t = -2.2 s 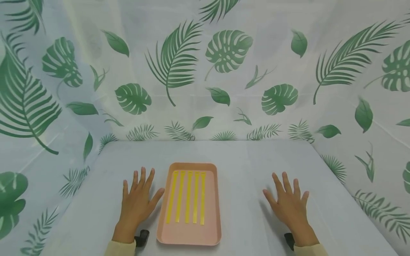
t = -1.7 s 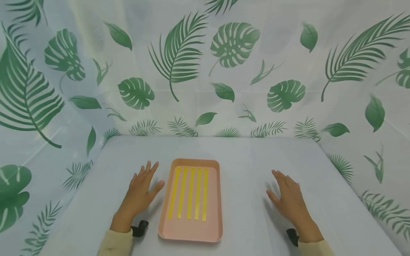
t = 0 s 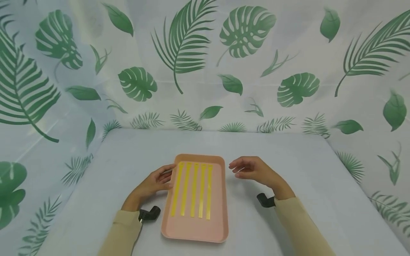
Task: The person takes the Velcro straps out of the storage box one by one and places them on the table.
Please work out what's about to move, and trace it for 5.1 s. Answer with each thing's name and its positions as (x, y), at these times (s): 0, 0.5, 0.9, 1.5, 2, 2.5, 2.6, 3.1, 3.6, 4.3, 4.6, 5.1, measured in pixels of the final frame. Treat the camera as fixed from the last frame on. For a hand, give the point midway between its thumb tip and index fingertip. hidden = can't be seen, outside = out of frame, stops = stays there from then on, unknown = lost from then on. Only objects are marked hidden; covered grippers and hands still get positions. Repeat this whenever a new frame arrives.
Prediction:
yellow Velcro strap: (177, 188) (177, 188) (177, 188) (177, 188) (177, 188) (176, 188) (176, 187) (176, 187) (176, 185) (174, 177) (178, 163) (198, 150)
right hand: (239, 171) (222, 169) (208, 170) (195, 169) (183, 174) (184, 178) (184, 178) (184, 178) (183, 178) (181, 169) (183, 161) (207, 150)

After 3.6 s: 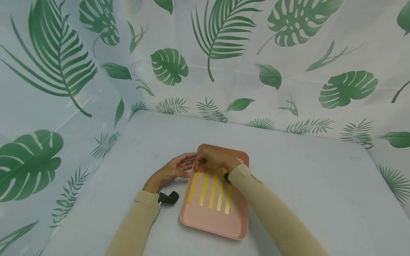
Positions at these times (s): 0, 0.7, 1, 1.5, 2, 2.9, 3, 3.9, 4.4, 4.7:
yellow Velcro strap: (197, 176) (196, 168) (203, 155) (226, 144) (261, 145) (280, 172) (280, 177) (275, 196) (274, 197) (271, 199)
right hand: (205, 170) (205, 162) (209, 154) (236, 146) (266, 149) (283, 175) (283, 179) (279, 195) (279, 196) (281, 192)

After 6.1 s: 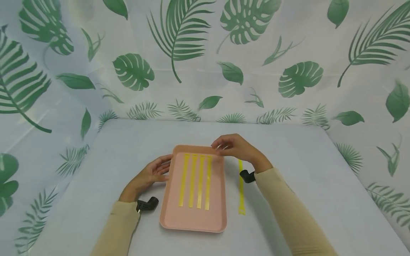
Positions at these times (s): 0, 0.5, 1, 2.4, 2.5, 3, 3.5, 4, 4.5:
yellow Velcro strap: (184, 179) (184, 179) (184, 179) (182, 178) (181, 178) (180, 168) (182, 154) (188, 149) (204, 148)
right hand: (222, 151) (207, 153) (195, 162) (190, 168) (190, 167) (189, 159) (192, 154) (197, 153) (210, 149)

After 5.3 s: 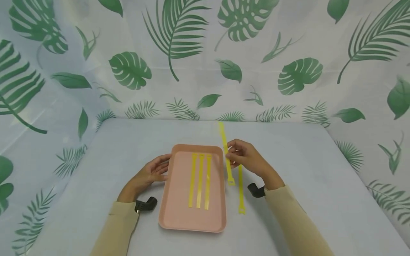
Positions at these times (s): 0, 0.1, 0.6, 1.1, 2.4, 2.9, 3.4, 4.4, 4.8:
yellow Velcro strap: (227, 153) (230, 154) (242, 160) (254, 169) (256, 186) stops
right hand: (233, 153) (235, 154) (248, 158) (259, 167) (262, 184) (262, 173) (254, 166) (223, 161) (210, 160)

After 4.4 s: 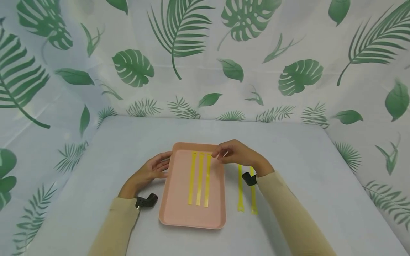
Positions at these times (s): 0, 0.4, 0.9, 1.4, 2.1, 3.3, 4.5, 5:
yellow Velcro strap: (192, 178) (192, 178) (192, 178) (192, 178) (191, 177) (184, 158) (212, 147) (232, 151)
right hand: (223, 159) (211, 158) (198, 160) (197, 166) (199, 168) (192, 158) (219, 145) (238, 148)

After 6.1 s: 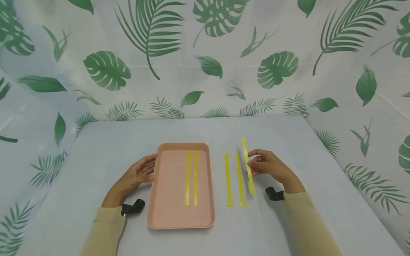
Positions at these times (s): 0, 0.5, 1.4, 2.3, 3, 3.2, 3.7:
yellow Velcro strap: (248, 166) (252, 176) (252, 180) (252, 180) (252, 180) (252, 180) hidden
right hand: (253, 160) (257, 171) (259, 176) (248, 160) (231, 156) (226, 156) (215, 155)

